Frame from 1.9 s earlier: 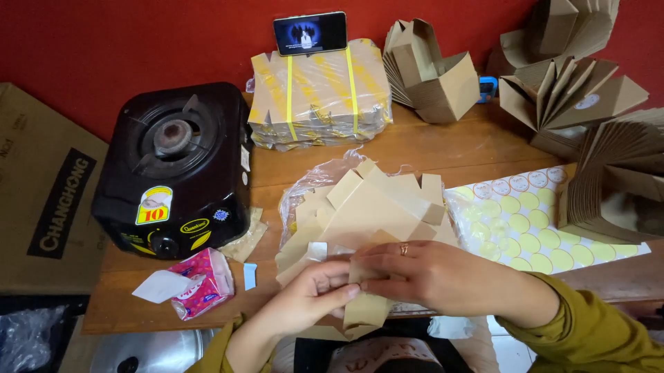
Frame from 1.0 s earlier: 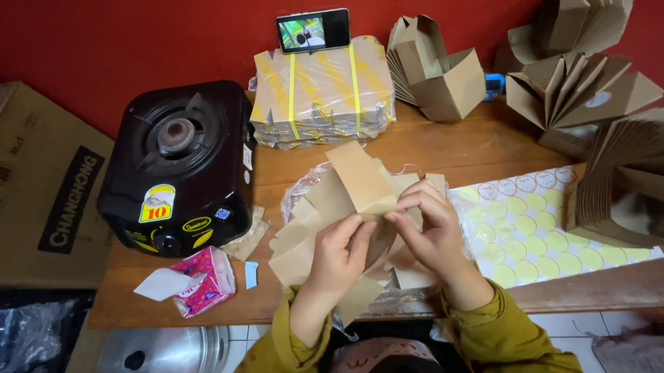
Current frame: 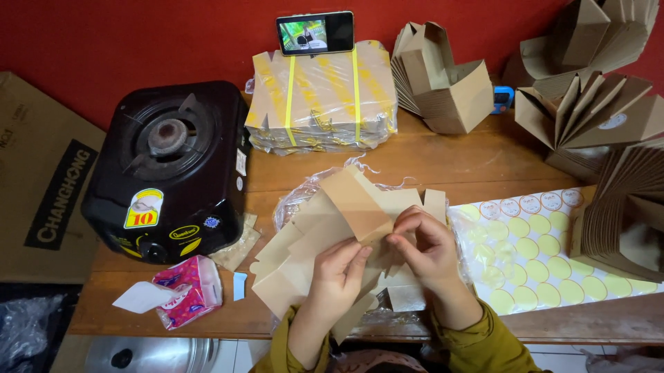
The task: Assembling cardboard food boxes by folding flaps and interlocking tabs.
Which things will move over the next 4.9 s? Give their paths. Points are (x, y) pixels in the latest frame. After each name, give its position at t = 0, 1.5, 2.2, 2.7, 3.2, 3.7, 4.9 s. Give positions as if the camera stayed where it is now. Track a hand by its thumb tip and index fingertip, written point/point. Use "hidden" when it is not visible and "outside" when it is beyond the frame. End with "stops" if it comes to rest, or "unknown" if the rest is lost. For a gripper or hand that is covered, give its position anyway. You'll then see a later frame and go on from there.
brown cardboard food box: (348, 228) (338, 233) (339, 227) (339, 227) (337, 228) (337, 228) (335, 253)
left hand: (368, 249)/(356, 269) (354, 250)/(338, 266) (359, 252)/(359, 238) (364, 253)/(363, 239) (358, 254)/(354, 243) (376, 267)/(370, 248) (304, 267)/(328, 243)
right hand: (390, 235)/(395, 237) (361, 270)/(355, 245) (369, 254)/(376, 249) (373, 247)/(383, 249) (385, 246)/(383, 239) (378, 248)/(380, 251) (404, 207)/(401, 191)

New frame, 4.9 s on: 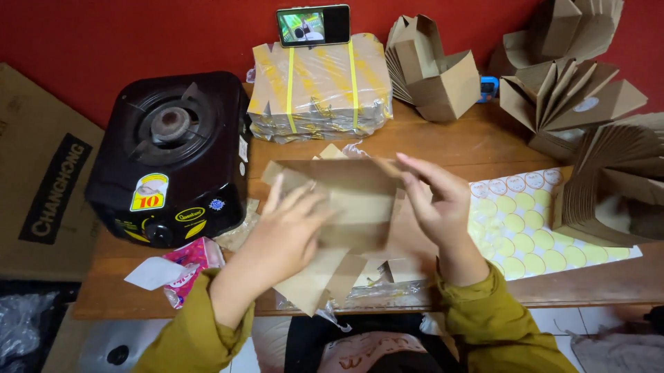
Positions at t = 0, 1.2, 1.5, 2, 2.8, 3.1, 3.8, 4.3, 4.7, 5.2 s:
brown cardboard food box: (342, 220) (339, 190) (335, 189) (330, 191) (329, 185) (332, 185) (344, 180) (370, 205) (348, 223) (340, 248)
left hand: (313, 236)/(335, 213) (371, 188)/(373, 186) (368, 194)/(370, 196) (364, 201)/(364, 206) (359, 203)/(354, 201) (361, 204)/(360, 201) (347, 186)/(348, 182) (333, 213)/(330, 211) (269, 182)/(272, 195) (339, 238)/(308, 257)
right hand: (406, 175)/(403, 159) (378, 184)/(384, 183) (374, 189)/(381, 189) (368, 197)/(375, 196) (367, 202)/(370, 200) (366, 199)/(371, 201) (359, 208)/(352, 192) (421, 179)/(411, 153) (412, 194)/(412, 158) (360, 251)/(352, 243)

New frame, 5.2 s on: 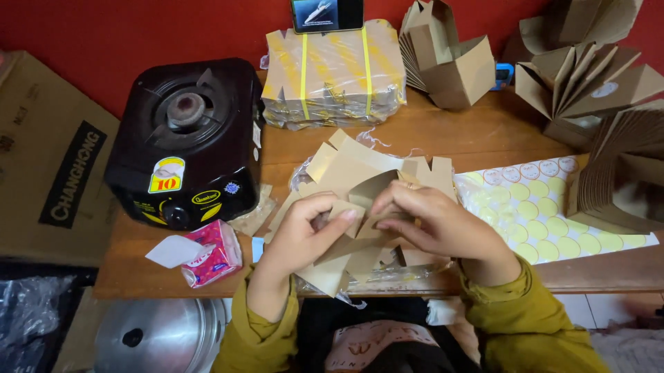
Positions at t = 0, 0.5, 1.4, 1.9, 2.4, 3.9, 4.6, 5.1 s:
brown cardboard food box: (358, 223) (360, 197) (334, 206) (328, 203) (337, 191) (334, 206) (335, 210) (335, 202)
left hand: (357, 214)/(327, 232) (352, 209)/(360, 211) (371, 208)/(374, 196) (367, 212)/(372, 204) (370, 215)/(370, 205) (367, 222)/(368, 217) (364, 226)/(365, 217) (362, 222)/(361, 217)
right hand: (378, 226)/(370, 218) (363, 241)/(387, 220) (377, 199)/(385, 201) (372, 205)/(378, 207) (376, 204)/(379, 210) (370, 217)/(371, 220) (374, 223)/(376, 227) (373, 224)/(373, 223)

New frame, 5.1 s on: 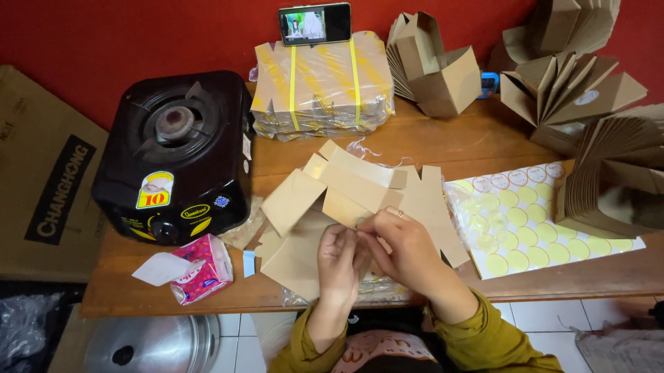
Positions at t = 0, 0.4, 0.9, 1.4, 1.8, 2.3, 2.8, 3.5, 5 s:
brown cardboard food box: (324, 212) (323, 211) (321, 208) (321, 206) (320, 207) (319, 202) (320, 204) (316, 208) (310, 219)
right hand: (361, 234)/(361, 233) (362, 233)/(362, 232) (361, 228)/(361, 228) (361, 224)/(362, 225) (356, 224)/(361, 222) (354, 220)/(359, 220) (355, 223)/(362, 227) (355, 230)/(355, 227) (349, 225)/(368, 240)

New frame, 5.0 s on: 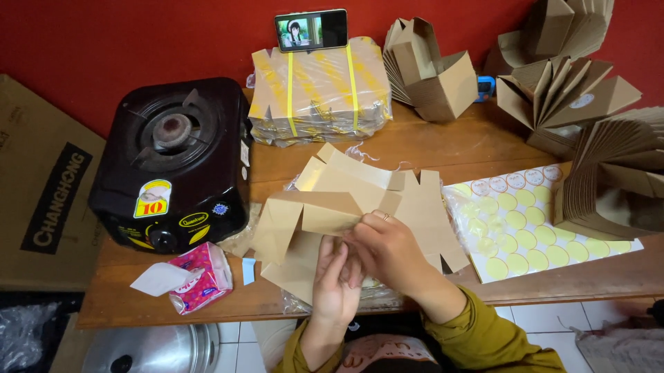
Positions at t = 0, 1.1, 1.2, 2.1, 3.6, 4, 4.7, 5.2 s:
brown cardboard food box: (309, 226) (294, 222) (295, 230) (349, 228) (355, 220) (360, 221) (360, 222) (360, 229)
left hand: (346, 248)/(346, 227) (324, 237)/(329, 246) (322, 239)/(325, 241) (310, 242)/(295, 209) (309, 204)/(307, 165) (312, 210)/(323, 173) (303, 201)/(320, 169) (300, 200)/(335, 181)
right hand: (348, 232)/(367, 247) (352, 260)/(332, 245) (363, 246)/(348, 244) (400, 207)/(397, 186) (396, 183)/(386, 146) (400, 184)/(387, 153) (398, 188)/(379, 162) (393, 193)/(373, 174)

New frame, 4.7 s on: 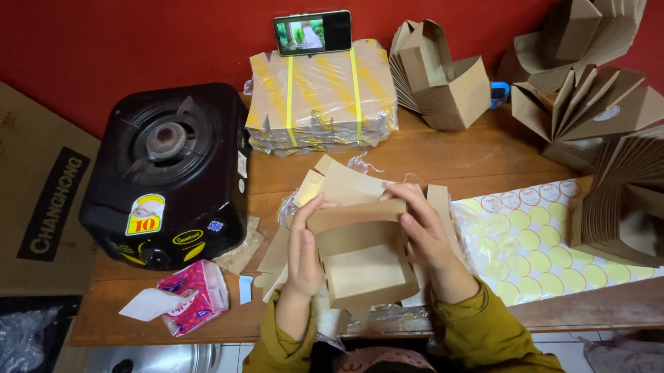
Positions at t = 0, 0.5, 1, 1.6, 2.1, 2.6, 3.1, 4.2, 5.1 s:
brown cardboard food box: (363, 254) (363, 261) (361, 261) (362, 261) (370, 273) (362, 274) (361, 285) (377, 316) (380, 327)
left hand: (301, 232)/(320, 194) (298, 232)/(337, 206) (295, 250)/(331, 217) (318, 239)/(332, 220) (332, 220)/(331, 232) (314, 227)/(320, 237) (328, 242)/(328, 242) (345, 262)/(347, 270) (351, 264)/(347, 274)
right hand: (405, 217)/(385, 185) (399, 221)/(378, 196) (422, 213)/(383, 193) (398, 216)/(380, 207) (385, 216)/(386, 220) (392, 217)/(384, 223) (390, 225)/(382, 226) (407, 244)/(401, 259) (403, 255)/(394, 263)

